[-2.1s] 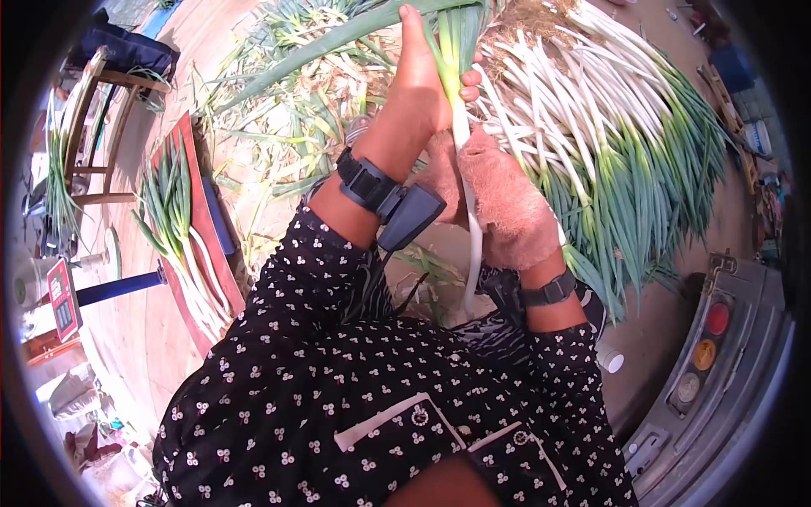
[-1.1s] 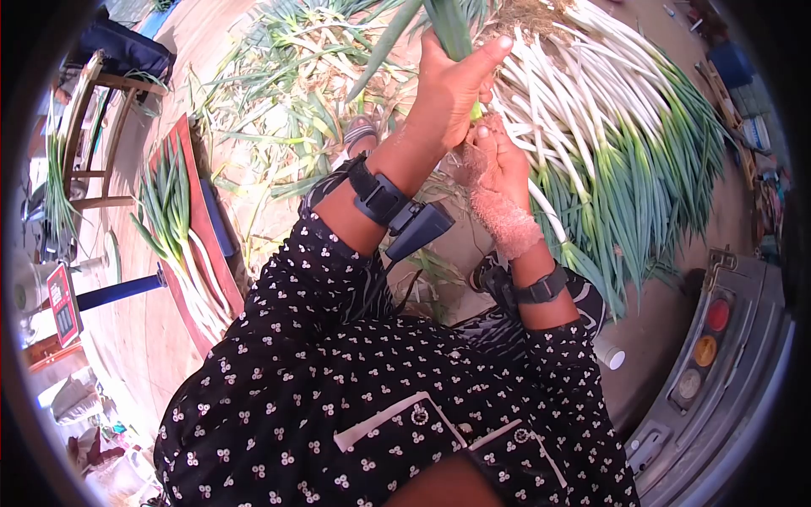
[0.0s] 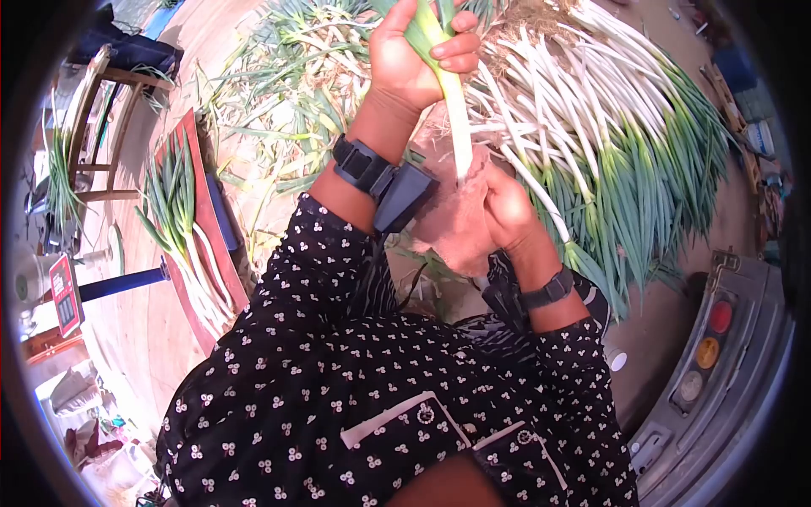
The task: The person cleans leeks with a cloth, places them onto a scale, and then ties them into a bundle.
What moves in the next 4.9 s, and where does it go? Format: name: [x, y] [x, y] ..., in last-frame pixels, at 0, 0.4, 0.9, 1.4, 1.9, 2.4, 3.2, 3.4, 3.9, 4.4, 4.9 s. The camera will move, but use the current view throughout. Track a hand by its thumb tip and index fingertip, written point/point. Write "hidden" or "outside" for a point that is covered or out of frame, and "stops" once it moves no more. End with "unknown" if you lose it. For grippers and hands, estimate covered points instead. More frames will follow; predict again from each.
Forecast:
pinkish-brown cloth: [456, 218] [534, 136] [465, 169] [458, 234] [476, 244] [489, 214] [480, 180] [441, 176] [484, 188] [469, 157] [589, 133]
leek with white stalk and green leaves: [456, 108] [437, 95] [471, 95] [401, 120] [332, 114] [398, 90] [415, 62] [278, 74] [170, 286] hidden hidden
left hand: outside outside [450, 6]/[477, 24] [310, 10]/[343, 12] [254, 47]/[278, 42] [346, 26]/[358, 25] [391, 32]/[385, 17] [262, 46]/[256, 38] [164, 275]/[152, 269] [218, 174]/[218, 160] [609, 101]/[605, 91]
right hand: [477, 158]/[454, 155] [593, 135]/[558, 104] [468, 130]/[449, 125] [456, 214]/[445, 229] [467, 227]/[451, 225] [491, 164]/[462, 160] [501, 137]/[479, 137] [454, 119]/[435, 123] [499, 131]/[477, 135] [515, 102]/[473, 107] [635, 134]/[615, 110]

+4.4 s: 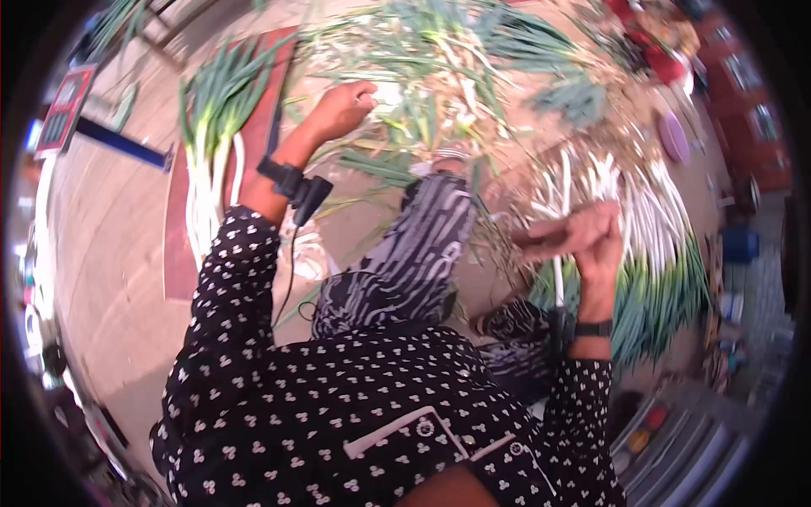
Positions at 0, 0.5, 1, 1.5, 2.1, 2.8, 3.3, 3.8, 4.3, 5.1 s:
pinkish-brown cloth: [570, 232] [640, 255] [657, 281] [655, 309] [661, 309] [652, 246] [626, 248] [597, 252] [605, 252] [613, 252]
leek with white stalk and green leaves: hidden hidden hidden [626, 248] [647, 233] [676, 233] [628, 207] [612, 206] [609, 210] [616, 219]
left hand: [374, 108]/[375, 95] [661, 243]/[661, 236] [646, 329]/[650, 332] [611, 234]/[618, 233] [640, 198]/[647, 191] [625, 231]/[634, 217] [653, 180]/[647, 185] [640, 165]/[636, 167] [642, 176]/[638, 179] [652, 191]/[648, 196]
right hand: [616, 216]/[593, 204] [661, 267]/[656, 248] [657, 266]/[662, 258] [659, 288]/[660, 287] [666, 291]/[668, 283] [656, 224]/[660, 215] [637, 223]/[627, 224] [586, 232]/[593, 230] [600, 233]/[605, 229] [605, 224]/[611, 222]

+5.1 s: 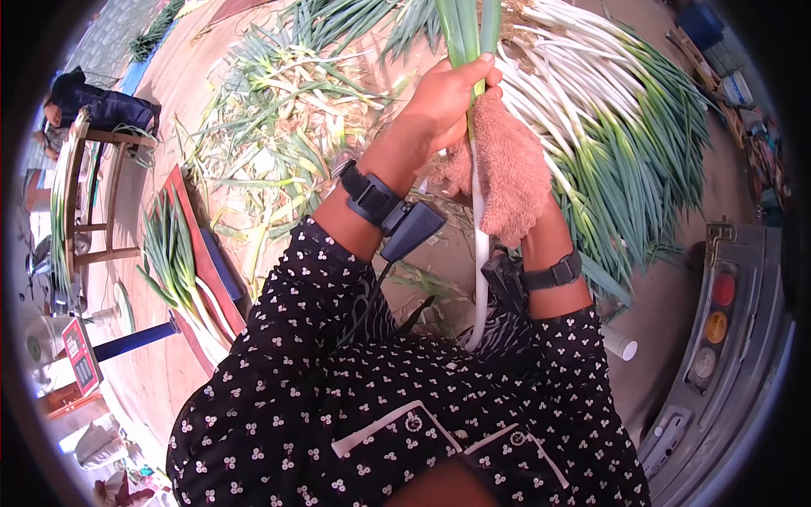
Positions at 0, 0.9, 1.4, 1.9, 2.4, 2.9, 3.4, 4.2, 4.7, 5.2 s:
pinkish-brown cloth: [507, 171] [490, 167] [487, 217] [490, 170] [489, 175] [498, 197] [490, 172] [485, 166] [496, 173] [493, 208]
leek with white stalk and green leaves: [474, 133] [463, 122] [444, 136] [468, 114] [458, 129] [453, 139] [452, 123] [453, 115] [465, 120] [445, 135]
left hand: [485, 57]/[491, 66] [466, 55]/[462, 60] [434, 50]/[424, 56] [474, 55]/[464, 55] [462, 46]/[470, 52] [447, 44]/[458, 51] [447, 42]/[463, 48] [448, 39]/[459, 43] [453, 35]/[467, 41] [425, 33]/[440, 37]
right hand: [468, 149]/[476, 137] [450, 160]/[458, 132] [459, 220]/[461, 199] [456, 163]/[463, 139] [447, 168]/[457, 135] [461, 216]/[467, 172] [453, 201]/[456, 144] [443, 198]/[451, 129] [446, 240]/[467, 141] [456, 226]/[454, 176]

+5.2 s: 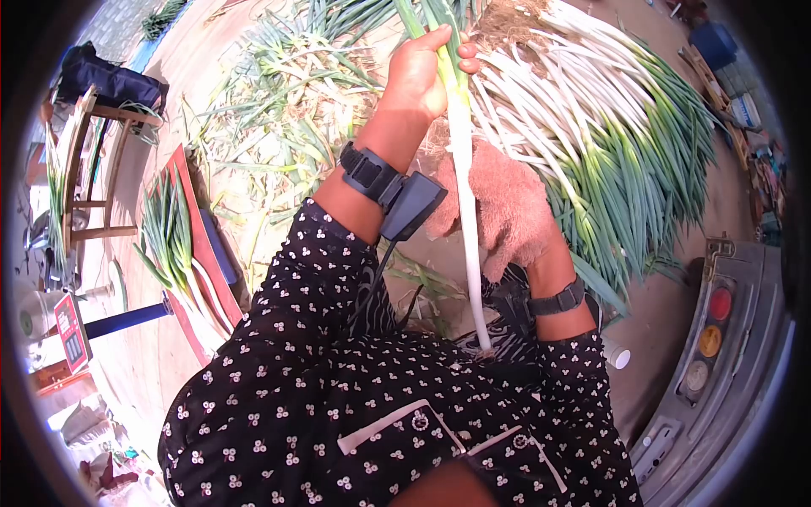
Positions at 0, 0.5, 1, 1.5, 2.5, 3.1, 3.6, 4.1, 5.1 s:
pinkish-brown cloth: [502, 203] [502, 183] [501, 185] [486, 202] [478, 186] [506, 171] [511, 167] [504, 178] [500, 177]
leek with white stalk and green leaves: [460, 127] [467, 128] [462, 123] [437, 114] [452, 120] [488, 92] [491, 96] [494, 98] [481, 110]
left hand: [447, 25]/[462, 31] [457, 26]/[470, 34] [440, 24]/[456, 29] outside/[416, 3] [430, 11]/[446, 22] [478, 37]/[473, 35] [494, 74]/[467, 25] [486, 83]/[482, 27] [477, 33]/[491, 39]
right hand: [465, 218]/[465, 169] [461, 180]/[456, 154] [474, 177]/[465, 158] [445, 206]/[443, 178] [445, 160]/[453, 154] [521, 150]/[505, 137] [532, 147]/[516, 122] [493, 152]/[487, 136] [458, 184]/[476, 151]

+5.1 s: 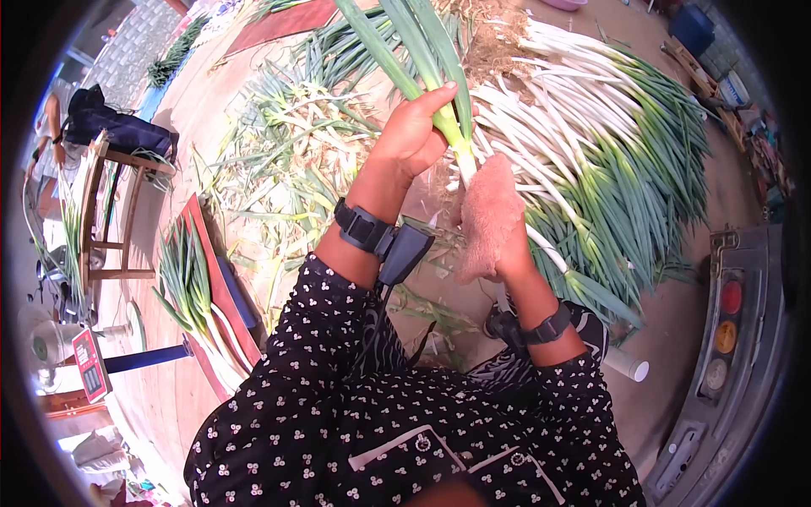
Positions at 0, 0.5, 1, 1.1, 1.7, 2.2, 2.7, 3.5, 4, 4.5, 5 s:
pinkish-brown cloth: [489, 215] [471, 228] [482, 219] [478, 216] [482, 221] [460, 221] [467, 229] [244, 366] [240, 356] [219, 293] [516, 127]
leek with white stalk and green leaves: [464, 155] [442, 162] [468, 163] [462, 160] [419, 149] [431, 156] [456, 160] [159, 320] [200, 393] [187, 354] hidden
left hand: [451, 82]/[465, 83] [412, 66]/[437, 62] [463, 83]/[493, 85] [449, 79]/[476, 82] [380, 58]/[391, 66] [423, 85]/[424, 88] [457, 94]/[457, 105] [119, 284]/[123, 283] [170, 385]/[171, 386] [177, 336]/[171, 341] [257, 155]/[272, 137]
right hand: [451, 226]/[465, 194] [439, 214]/[448, 191] [455, 193]/[456, 184] [455, 190]/[452, 181] [464, 235]/[465, 202] [449, 206]/[445, 182] [450, 204]/[446, 186] [201, 352]/[215, 349] [217, 328]/[219, 334] [188, 267]/[188, 252] [700, 156]/outside

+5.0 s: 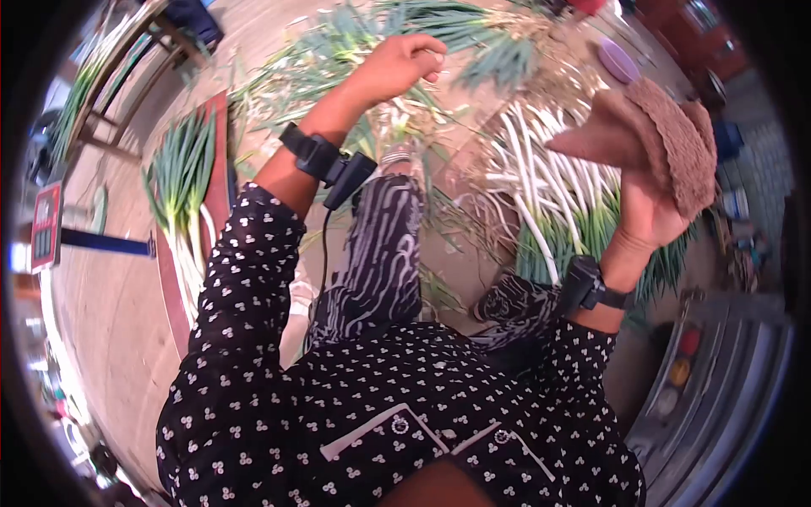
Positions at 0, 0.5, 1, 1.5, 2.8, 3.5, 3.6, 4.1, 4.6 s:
pinkish-brown cloth: [653, 139] [663, 252] [667, 234] [668, 226] [558, 188] [550, 200] [550, 192] [550, 199] [553, 198]
leek with white stalk and green leaves: [553, 273] [553, 273] [570, 260] [651, 111] [551, 163] [547, 168] [545, 165] [545, 167] [553, 170]
left hand: [439, 60]/[445, 57] [548, 196]/[552, 193] [551, 216]/[555, 210] [540, 48]/[548, 37] [577, 107]/[577, 113] [568, 96]/[572, 104] [570, 98]/[573, 104] [563, 94]/[571, 104] [569, 99]/[581, 107]
right hand: [707, 171]/[690, 116] [694, 269]/[691, 240] [686, 261]/[688, 233] [685, 251]/[687, 222] [561, 160]/[549, 157] [558, 164]/[545, 155] [556, 165]/[545, 157] [551, 172]/[540, 162] [563, 161]/[548, 157]

